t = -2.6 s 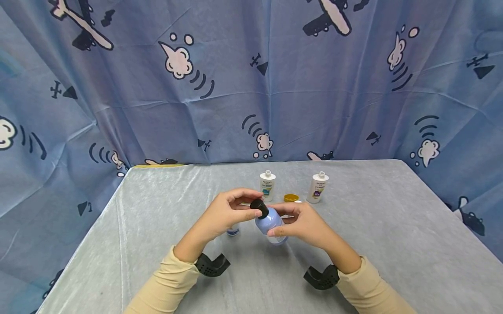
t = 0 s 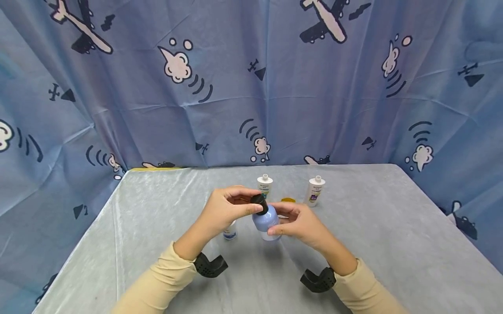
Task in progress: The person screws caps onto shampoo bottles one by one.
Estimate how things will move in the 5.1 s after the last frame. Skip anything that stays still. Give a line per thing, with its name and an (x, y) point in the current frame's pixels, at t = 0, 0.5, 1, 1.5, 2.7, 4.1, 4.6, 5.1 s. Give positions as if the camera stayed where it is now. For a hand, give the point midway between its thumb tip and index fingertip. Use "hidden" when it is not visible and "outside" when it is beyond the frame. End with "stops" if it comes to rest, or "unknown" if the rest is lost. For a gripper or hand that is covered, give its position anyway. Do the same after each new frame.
light blue bottle: (266, 222) (257, 210) (241, 194) (223, 184) (209, 193) stops
black screw cap: (259, 202) (251, 190) (236, 175) (219, 167) (207, 177) (205, 181) stops
left hand: (269, 201) (262, 188) (248, 173) (231, 165) (219, 174) (218, 176) (237, 178) (250, 191)
right hand: (273, 217) (277, 211) (276, 212) (274, 215) (273, 217) (271, 218) (280, 203) (284, 183)

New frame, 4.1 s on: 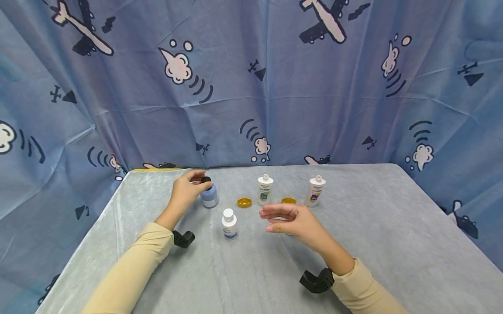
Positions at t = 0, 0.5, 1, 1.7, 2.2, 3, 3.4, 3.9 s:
white shampoo bottle with teal label: (265, 190) (265, 190) (265, 190) (265, 190) (265, 191) (270, 181) (279, 176) (283, 198)
gold oval cap: (244, 202) (244, 202) (244, 202) (244, 202) (246, 203) (245, 194) (243, 184) (250, 191)
left hand: (219, 177) (237, 178) (251, 191) (256, 197) (256, 202) (254, 195) (252, 184) (257, 191)
right hand: (272, 218) (280, 203) (284, 183) (277, 183) (275, 186) (279, 175) (286, 170) (289, 190)

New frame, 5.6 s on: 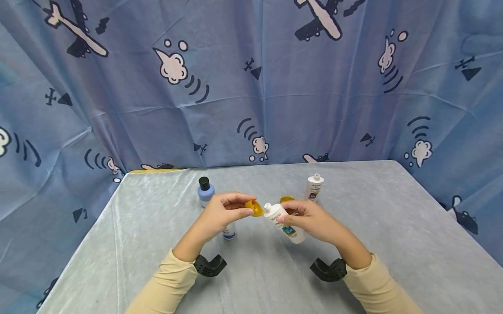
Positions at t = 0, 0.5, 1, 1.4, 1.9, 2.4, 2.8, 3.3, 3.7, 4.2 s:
white shampoo bottle with teal label: (284, 223) (282, 227) (281, 231) (280, 233) (279, 234) (280, 232) stops
gold oval cap: (255, 208) (254, 210) (257, 214) (259, 218) (260, 219) (260, 216) stops
left hand: (263, 205) (263, 206) (266, 211) (269, 214) (271, 217) (269, 207) stops
right hand: (284, 216) (279, 221) (276, 224) (275, 226) (275, 227) (276, 224) stops

